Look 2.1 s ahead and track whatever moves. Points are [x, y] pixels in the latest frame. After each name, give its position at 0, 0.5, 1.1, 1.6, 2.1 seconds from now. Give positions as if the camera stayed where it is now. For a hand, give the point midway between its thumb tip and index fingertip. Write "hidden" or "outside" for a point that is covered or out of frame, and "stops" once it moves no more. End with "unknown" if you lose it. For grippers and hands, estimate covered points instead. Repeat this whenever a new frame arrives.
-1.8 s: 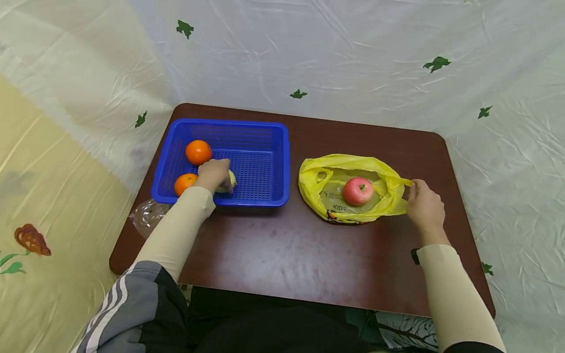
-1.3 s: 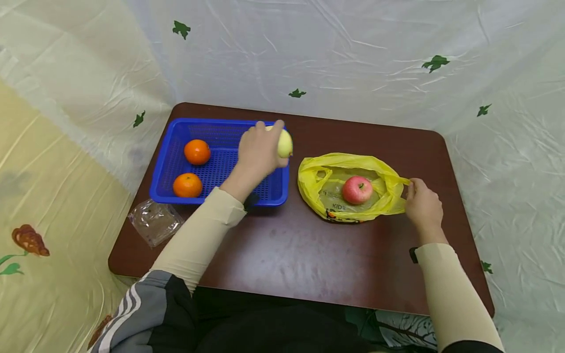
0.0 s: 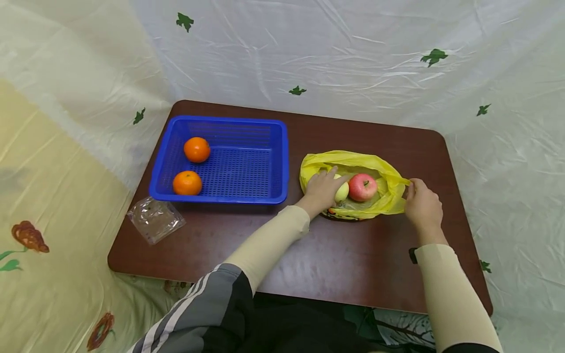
orange: [187, 183] [187, 183] [190, 184] [195, 182] [243, 155]
left hand: [351, 190] [278, 153] [206, 178] [209, 181] [257, 152]

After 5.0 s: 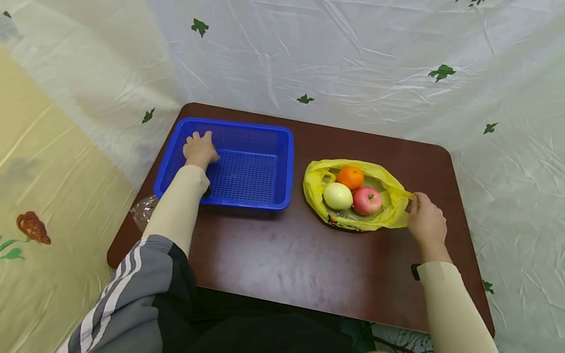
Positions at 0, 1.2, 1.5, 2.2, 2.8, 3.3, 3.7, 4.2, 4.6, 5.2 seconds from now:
orange: hidden hidden [248, 136] [388, 176] [384, 175] [384, 185] stops
left hand: [224, 145] [222, 152] [261, 134] [397, 176] [398, 176] [394, 186] [393, 182] [387, 176] [323, 191] [291, 194]
right hand: [420, 197] [421, 197] [421, 196] [423, 191] [426, 186] [429, 188] [428, 188] [427, 189] [426, 191] [424, 193]

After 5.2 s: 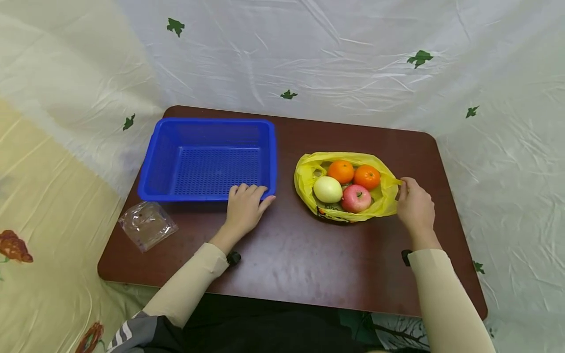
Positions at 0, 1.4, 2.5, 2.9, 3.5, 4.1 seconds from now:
red apple: [357, 199] [357, 199] [357, 199] [345, 200] [331, 226] [322, 225]
orange: [341, 172] [341, 172] [341, 172] [330, 177] hidden hidden
orange: [366, 177] [366, 177] [366, 177] [356, 182] [335, 205] [333, 210]
blue plastic basket: [209, 159] [202, 145] stops
yellow plastic bag: [346, 187] [346, 187] [351, 181] [348, 183] [324, 209] [318, 211]
left hand: [280, 193] [318, 181] [309, 161] [318, 173] [340, 180] [354, 191]
right hand: [409, 183] [408, 184] [419, 171] [405, 169] [345, 197] [344, 186]

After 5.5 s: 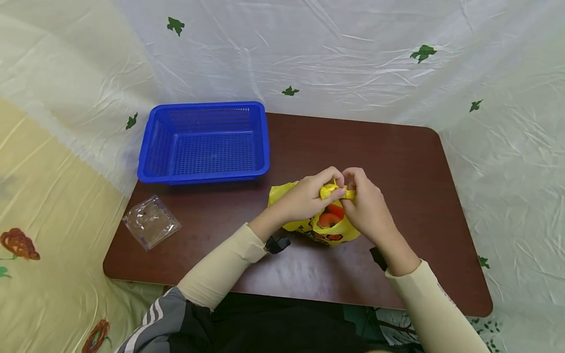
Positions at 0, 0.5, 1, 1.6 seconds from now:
left hand: [351, 190] [339, 193] [321, 194] [278, 208]
right hand: [349, 188] [348, 191] [373, 185] [384, 195]

